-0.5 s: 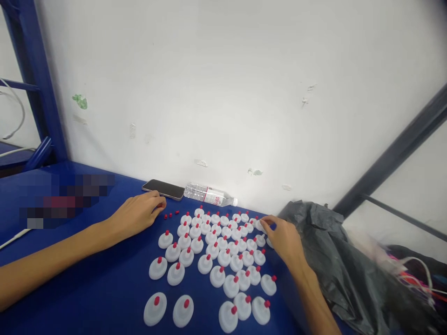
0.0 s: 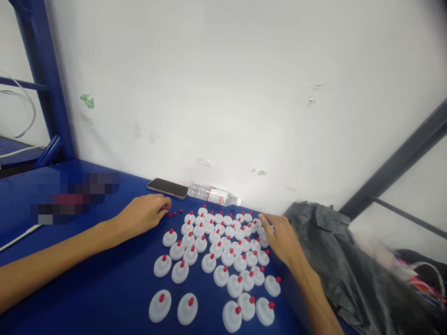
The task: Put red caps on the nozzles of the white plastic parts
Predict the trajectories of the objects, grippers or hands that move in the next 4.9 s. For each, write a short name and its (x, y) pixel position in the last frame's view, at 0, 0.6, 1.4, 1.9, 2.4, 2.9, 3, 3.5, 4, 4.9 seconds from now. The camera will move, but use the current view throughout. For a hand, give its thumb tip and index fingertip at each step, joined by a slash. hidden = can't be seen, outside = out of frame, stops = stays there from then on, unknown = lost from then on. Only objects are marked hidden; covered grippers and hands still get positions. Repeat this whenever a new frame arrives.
white plastic nozzle part: (263, 230) (270, 214) (204, 242) (202, 244) (264, 202) (259, 217) (257, 218) (247, 217) stops
white plastic nozzle part: hidden hidden hidden hidden hidden hidden hidden (261, 229) (256, 212) (203, 241)
small red cap: hidden (166, 214) (194, 240) hidden hidden hidden hidden hidden hidden hidden
small red cap: hidden hidden hidden hidden hidden (165, 213) (165, 213) (165, 213) (166, 214) (199, 233)
left hand: (163, 212)/(166, 212) (166, 206)/(169, 211) (192, 246)/(192, 250) (193, 246)/(195, 246) (177, 204)/(170, 217) (168, 206)/(172, 201) (168, 207)/(171, 205) (158, 213)/(162, 212) (163, 217)/(166, 214) (189, 246)/(195, 248)
right hand: (263, 220)/(259, 218) (269, 213)/(267, 207) (205, 249)/(197, 230) (199, 251)/(195, 226) (260, 200)/(258, 195) (259, 212)/(260, 215) (259, 213)/(260, 217) (256, 219)/(256, 220) (261, 209)/(259, 209) (192, 254)/(193, 221)

